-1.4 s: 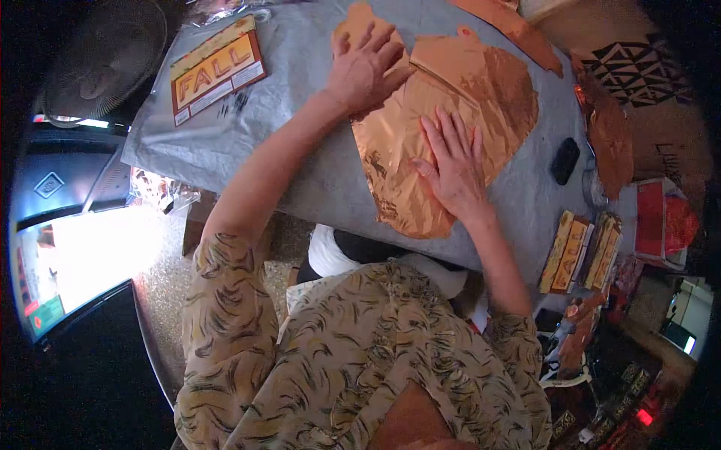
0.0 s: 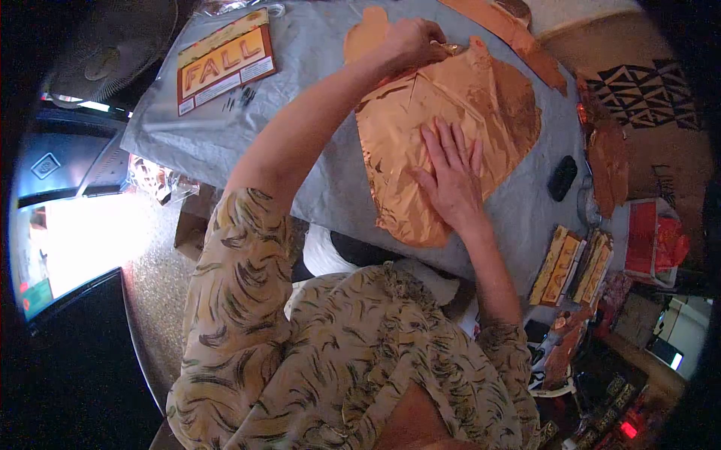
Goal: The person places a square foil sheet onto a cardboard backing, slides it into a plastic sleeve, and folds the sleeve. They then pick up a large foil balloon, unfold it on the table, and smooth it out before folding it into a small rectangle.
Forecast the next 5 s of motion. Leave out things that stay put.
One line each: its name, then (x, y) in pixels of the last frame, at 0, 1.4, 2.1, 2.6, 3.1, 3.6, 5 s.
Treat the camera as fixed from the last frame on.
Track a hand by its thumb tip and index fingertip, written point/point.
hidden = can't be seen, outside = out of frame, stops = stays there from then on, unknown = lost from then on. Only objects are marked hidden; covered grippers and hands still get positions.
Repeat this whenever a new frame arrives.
large copper foil balloon: (439, 135) (466, 137) (471, 130) (471, 130) (471, 130) (471, 130) (430, 141)
narrow copper foil letter balloon: (509, 32) (545, 42) (531, 39) (535, 36) outside hidden (456, 146)
left hand: (447, 54)/(438, 41) (525, 67)/(529, 65) (528, 57)/(522, 50) (530, 46)/(517, 41) unknown
right hand: (414, 170)/(428, 127) (485, 182)/(508, 143) (545, 143)/(556, 119) (545, 77)/(550, 61) (518, 49)/(519, 37) (559, 27)/(575, 7) (462, 163)/(474, 128)

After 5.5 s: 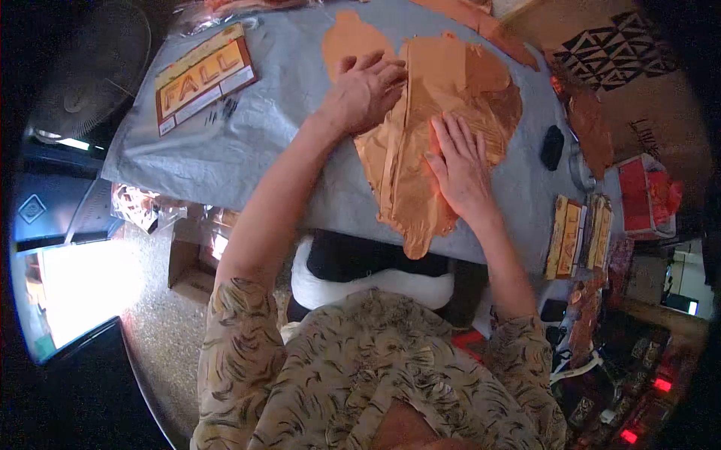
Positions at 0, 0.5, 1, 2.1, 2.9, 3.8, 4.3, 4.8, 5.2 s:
large copper foil balloon: (415, 133) (416, 136) (417, 130) (425, 122) (425, 122) (428, 127) (423, 128) (450, 131) (455, 131)
narrow copper foil letter balloon: (434, 133) (429, 135) (430, 129) (449, 128) (449, 128) (445, 130) (442, 130) (448, 129) (453, 127)
left hand: (398, 92)/(403, 74) (398, 90)/(399, 68) (397, 84)/(394, 63) (508, 405)/(519, 394) outside (381, 97)/(337, 78) (363, 70)/(337, 66) (423, 80)/(410, 65) (434, 103)/(442, 94)

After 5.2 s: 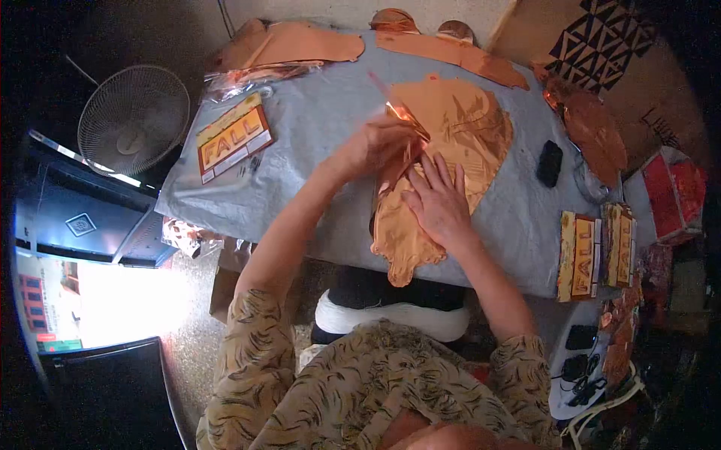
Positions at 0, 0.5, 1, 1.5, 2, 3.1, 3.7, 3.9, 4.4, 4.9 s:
left hand: (406, 145)/(413, 135) (403, 149)/(414, 127) (406, 150)/(415, 126) (408, 155)/(418, 130) (415, 170)/(420, 129) (418, 172)/(420, 125) (419, 173)/(421, 126) (414, 203)/(418, 154) (423, 196)/(428, 145) (430, 142)/(424, 106)
right hand: (407, 196)/(411, 169) (406, 195)/(412, 169) (405, 201)/(407, 175) (400, 248)/(382, 225) (395, 258)/(377, 236) (395, 275)/(374, 254) (429, 128)/(429, 109) stops

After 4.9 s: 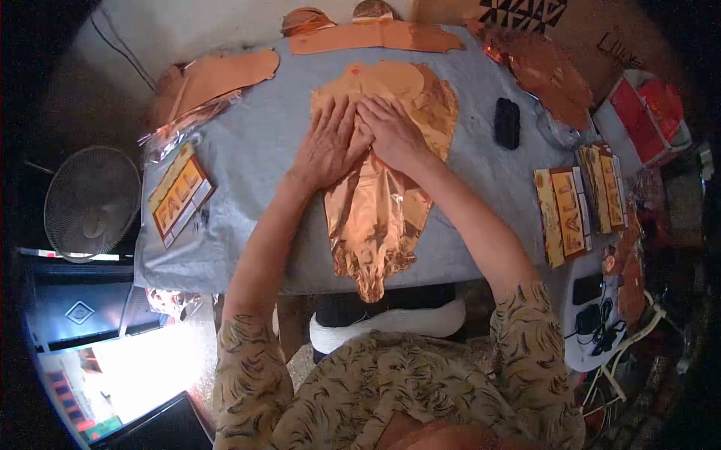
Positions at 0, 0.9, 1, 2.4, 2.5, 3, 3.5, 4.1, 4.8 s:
narrow copper foil letter balloon: (383, 169) (388, 167) (387, 168) (376, 178) stops
left hand: (365, 140)/(349, 104) (371, 145)/(368, 111) (370, 146)/(369, 112) (369, 146)/(370, 114) (369, 145)/(370, 114) (369, 147)/(371, 117) stops
right hand: (364, 125)/(361, 102) (394, 59)/(414, 57) (390, 49)/(410, 44) (387, 106)/(388, 102) (391, 103)/(387, 97) (416, 111)/(391, 90) (397, 120)/(383, 94) (398, 124)/(390, 95) (389, 127)/(382, 97)

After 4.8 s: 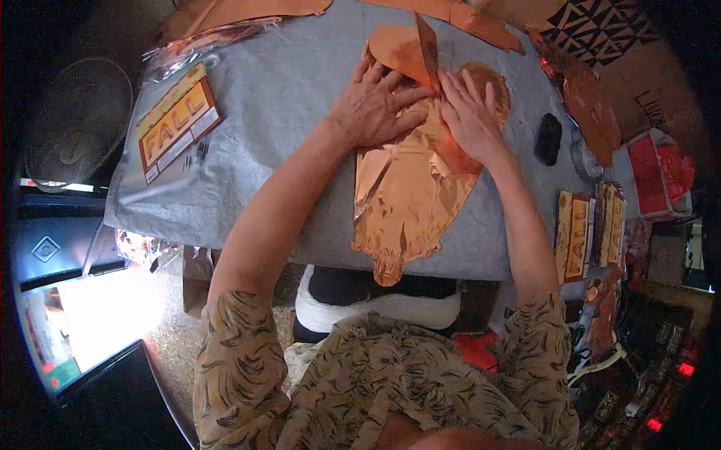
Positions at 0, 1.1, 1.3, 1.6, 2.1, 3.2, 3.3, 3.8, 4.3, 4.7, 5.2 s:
left hand: (422, 118)/(429, 90) (424, 119)/(424, 82) (424, 119)/(423, 81) (425, 120)/(417, 79) (394, 81)/(400, 48) (416, 117)/(425, 86) (416, 117)/(424, 85) (415, 107)/(424, 85) (414, 115)/(429, 89) stops
right hand: (444, 104)/(445, 71) (440, 104)/(439, 70) (435, 105)/(433, 71) (431, 108)/(428, 76) (432, 108)/(428, 78) (427, 53)/(426, 30) (428, 56)/(432, 29) (440, 101)/(451, 59) (428, 61)/(450, 23) (367, 74)/(373, 10) (395, 38)/outside

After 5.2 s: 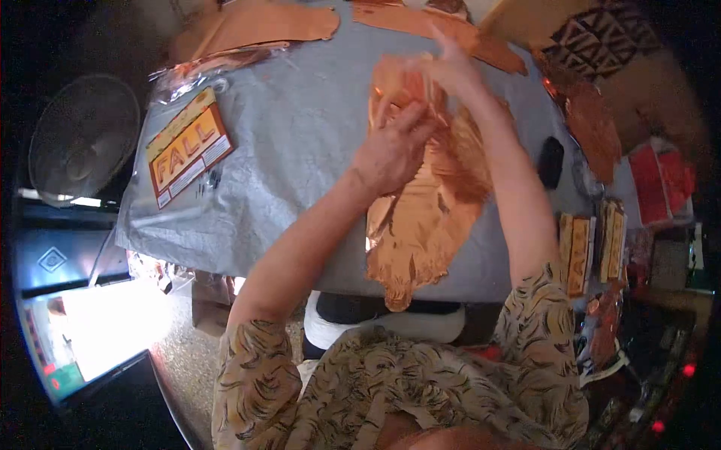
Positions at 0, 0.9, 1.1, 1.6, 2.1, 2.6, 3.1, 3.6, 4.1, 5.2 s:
large copper foil balloon: (422, 180) (424, 191) (419, 192) (415, 185) (409, 186) (410, 183) (406, 184) (406, 189) (409, 198) (404, 193)
left hand: (422, 145)/(436, 126) (426, 147)/(439, 124) (427, 145)/(441, 124) (424, 149)/(428, 132) (425, 154)/(438, 116) (421, 143)/(433, 113) (410, 58)/(407, 39) (457, 123)/(441, 97) (458, 125)/(445, 98) (453, 120)/(438, 91)
right hand: (403, 68)/(425, 26) (499, 115)/(506, 114) (460, 102)/(474, 83) (484, 163)/(484, 133) (440, 157)/(450, 127) (428, 168)/(442, 134) (420, 162)/(440, 129) (394, 184)/(398, 143) (364, 279)/(362, 233) (389, 172)/(416, 133)

